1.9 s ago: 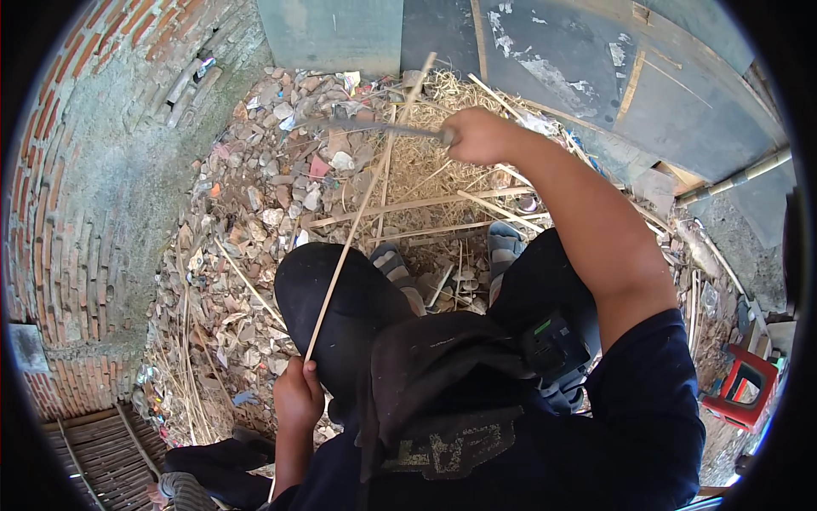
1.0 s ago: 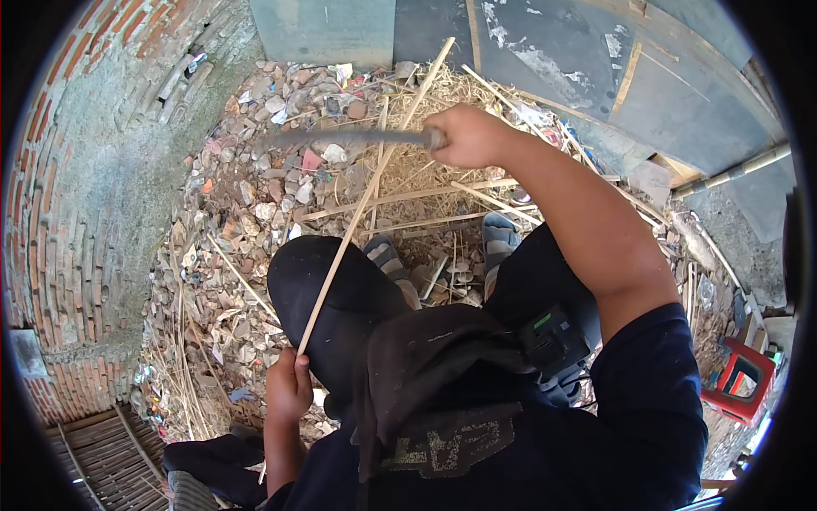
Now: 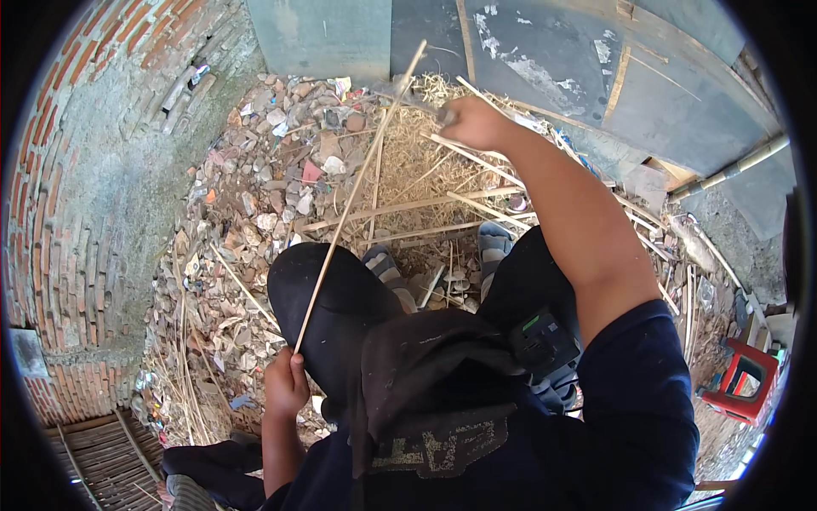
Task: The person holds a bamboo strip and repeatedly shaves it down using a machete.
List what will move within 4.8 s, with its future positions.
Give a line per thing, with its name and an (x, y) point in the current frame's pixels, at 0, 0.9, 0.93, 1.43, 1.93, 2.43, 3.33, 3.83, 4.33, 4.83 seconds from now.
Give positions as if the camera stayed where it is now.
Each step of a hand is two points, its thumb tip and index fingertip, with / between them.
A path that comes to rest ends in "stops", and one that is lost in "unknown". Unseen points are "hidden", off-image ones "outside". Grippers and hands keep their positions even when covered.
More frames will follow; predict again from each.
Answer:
long thin bamboo strip: (341, 226) (342, 236) (345, 235) (351, 241) (347, 236) (345, 236) (337, 229) (337, 241) stops
machete: (408, 103) (413, 103) (418, 96) (381, 119) (367, 141) (385, 128) (404, 94) (397, 104) (385, 106) (368, 146)

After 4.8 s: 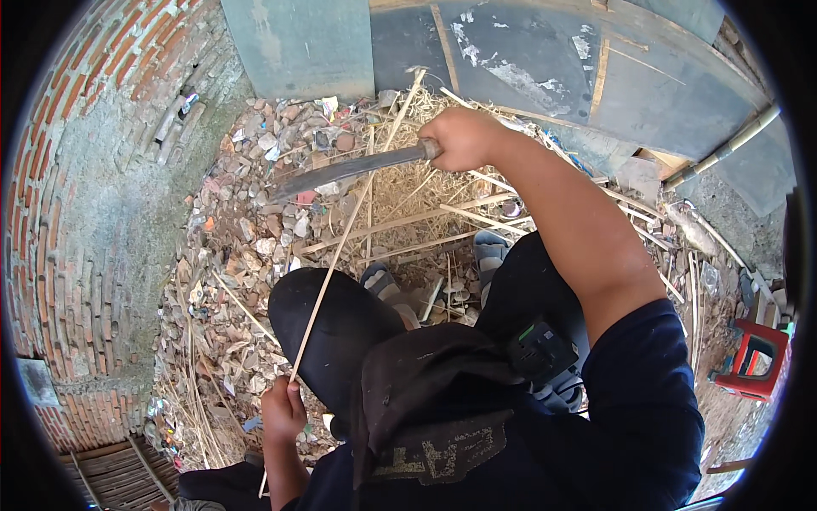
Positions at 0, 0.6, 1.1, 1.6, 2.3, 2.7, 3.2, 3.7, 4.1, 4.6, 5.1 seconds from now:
long thin bamboo strip: (336, 258) (341, 259) (337, 242) (334, 252) (330, 248) (330, 237) (331, 182) (330, 171) (331, 168) (330, 167) (324, 162)
machete: (361, 165) (434, 80) (389, 80) (362, 151) (342, 189) (349, 182) (339, 156) (336, 158) (334, 158) (335, 158) (327, 157)
left hand: (294, 380)/(292, 393) (294, 381)/(292, 393) (309, 379)/(304, 390) (308, 382)/(305, 391) (302, 379)/(308, 394) (292, 376)/(295, 392) (305, 357)/(302, 375) (325, 335)/(322, 353) (331, 329)/(328, 347) (332, 323)/(330, 341) (334, 320)/(332, 337)
right hand: (446, 154)/(443, 148) (472, 120)/(471, 111) (454, 121)/(454, 111) (441, 161)/(435, 154) (427, 177)/(422, 167) (421, 178)/(413, 165) (415, 170)/(406, 158) (411, 168)/(401, 155) (410, 169)/(399, 154) (411, 168)/(398, 153) (407, 168)/(387, 150)

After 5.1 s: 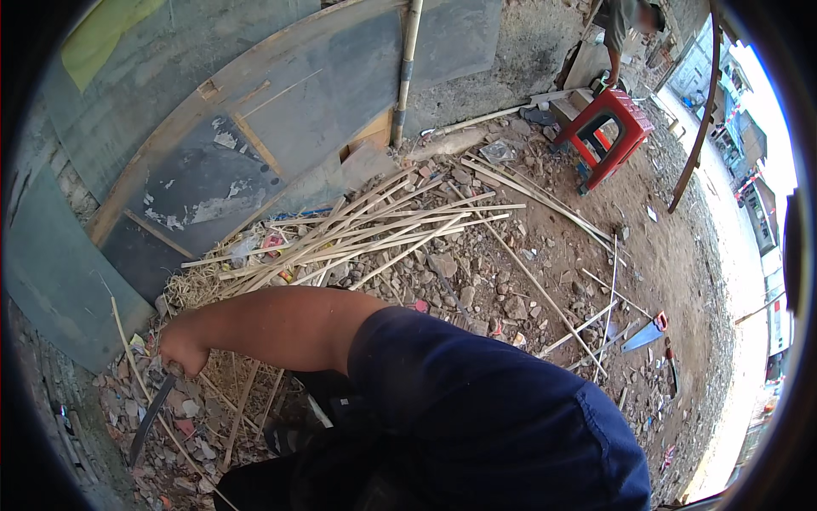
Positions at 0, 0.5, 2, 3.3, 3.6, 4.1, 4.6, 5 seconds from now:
long thin bamboo strip: (157, 411) (155, 406) (150, 405) (155, 407) (166, 433) (218, 459) (222, 466) (220, 460)
machete: (153, 409) (154, 406) (166, 429) (181, 444) (169, 440) (196, 446) (179, 433) (167, 411)
left hand: (273, 498)/(288, 507) (272, 494)/(287, 504) (268, 490)/(282, 496) (265, 493)/(278, 498) outside outside outside outside
right hand: (194, 369)/(177, 367) (196, 373)/(180, 365) (200, 385)/(191, 379) (205, 398)/(200, 392) (206, 408)/(202, 403) (219, 396)/(214, 391) (213, 398)/(211, 392) (211, 387)/(206, 380)

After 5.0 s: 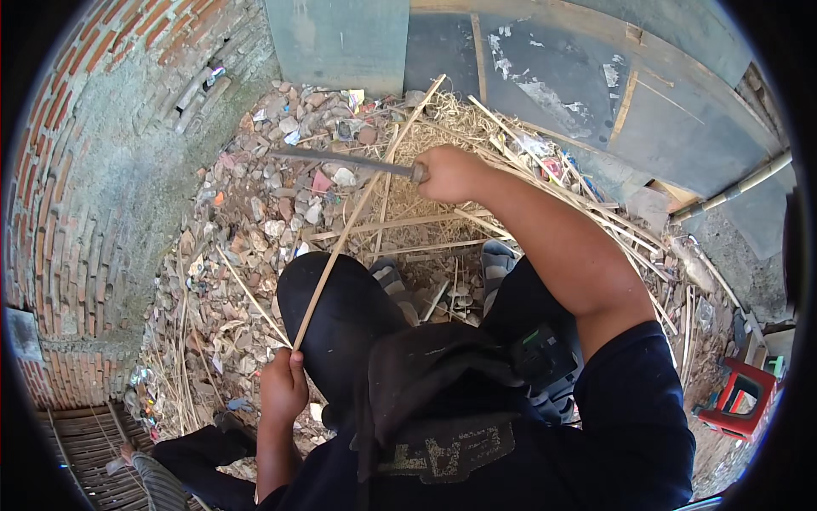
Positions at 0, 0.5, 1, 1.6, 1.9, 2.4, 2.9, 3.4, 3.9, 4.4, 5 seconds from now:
long thin bamboo strip: (342, 239) (346, 243) (350, 242) (354, 250) (348, 254) (355, 247) (350, 251) (331, 235) (338, 239) (344, 247) (345, 250)
machete: (357, 161) (347, 192) (364, 187) (428, 113) (429, 120) (447, 108) (428, 109) (453, 91) (384, 105) (335, 206) (356, 163)
left hand: (297, 351)/(296, 367) (295, 363)/(292, 379) (297, 367)/(295, 384) (294, 365)/(290, 376) (292, 364)/(288, 378) (291, 364)/(285, 378) (287, 364)/(284, 379) (288, 371)/(289, 386) (304, 370)/(308, 388) (307, 369)/(307, 386) (312, 370)/(308, 381)
right hand: (426, 194)/(424, 184) (433, 192)/(429, 185) (448, 187)/(443, 179) (475, 150)/(475, 148) (470, 159)/(467, 156) (483, 148)/(485, 148) (475, 150)/(479, 146) (500, 134)/(502, 128) (454, 146)/(456, 138) (418, 209)/(418, 202) (435, 193)/(431, 187)

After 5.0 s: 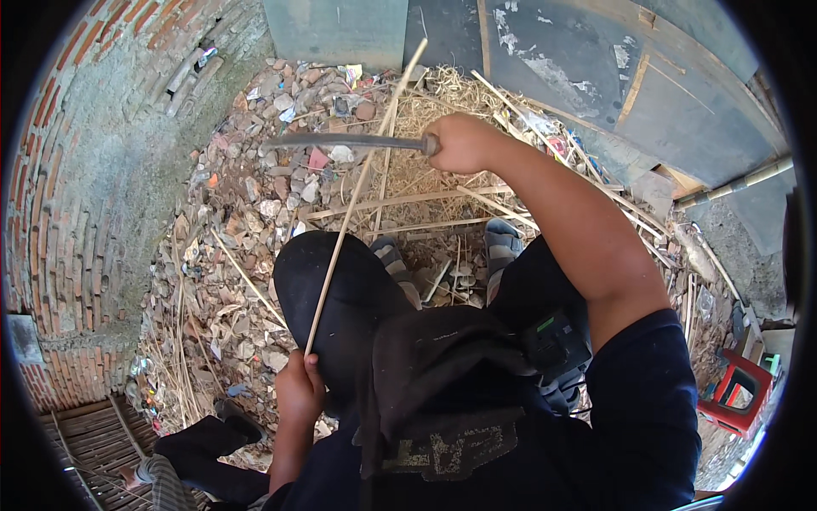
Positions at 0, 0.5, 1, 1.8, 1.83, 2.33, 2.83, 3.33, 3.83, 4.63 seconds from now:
machete: (355, 141) (364, 151) (367, 139) (343, 155) (337, 175) (342, 175) (355, 170) (362, 160) (365, 172) (398, 100)
right hand: (438, 171)/(433, 165) (443, 164)/(439, 160) (441, 155)/(439, 152) (440, 165)/(433, 160) (434, 174)/(426, 168) (437, 166)/(433, 160) (450, 153)/(445, 146) (456, 142)/(452, 136) (454, 140)/(448, 135) (474, 121)/(474, 116)

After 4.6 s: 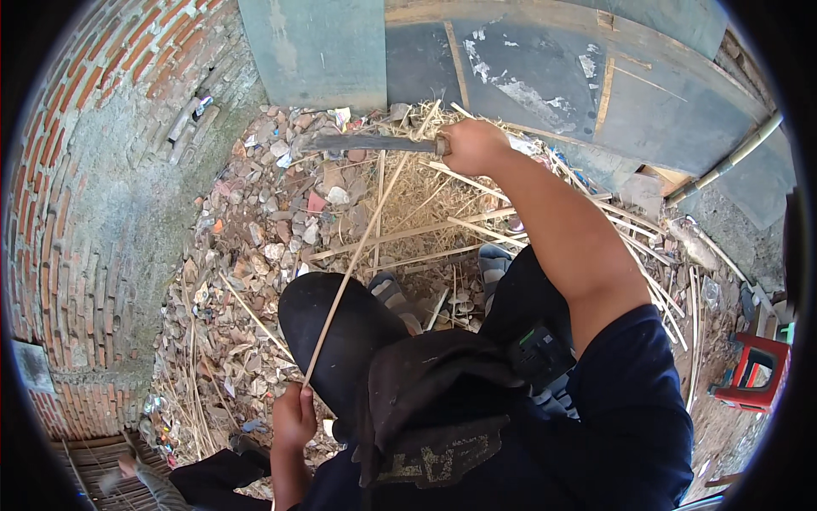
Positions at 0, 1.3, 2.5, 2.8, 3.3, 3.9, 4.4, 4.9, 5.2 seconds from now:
long thin bamboo strip: (351, 267) (344, 267) (342, 253) (344, 264) stops
machete: (379, 143) (414, 86) (358, 168) (342, 218) (346, 232) (366, 166) (374, 157) (389, 123) (352, 208)
right hand: (450, 155)/(451, 149) (473, 126)/(466, 118) (434, 184)/(430, 178) (424, 193)/(422, 184) (428, 200)/(425, 195) (434, 185)/(435, 180) (435, 173)/(433, 169) (449, 151)/(452, 152) (433, 178)/(432, 172)

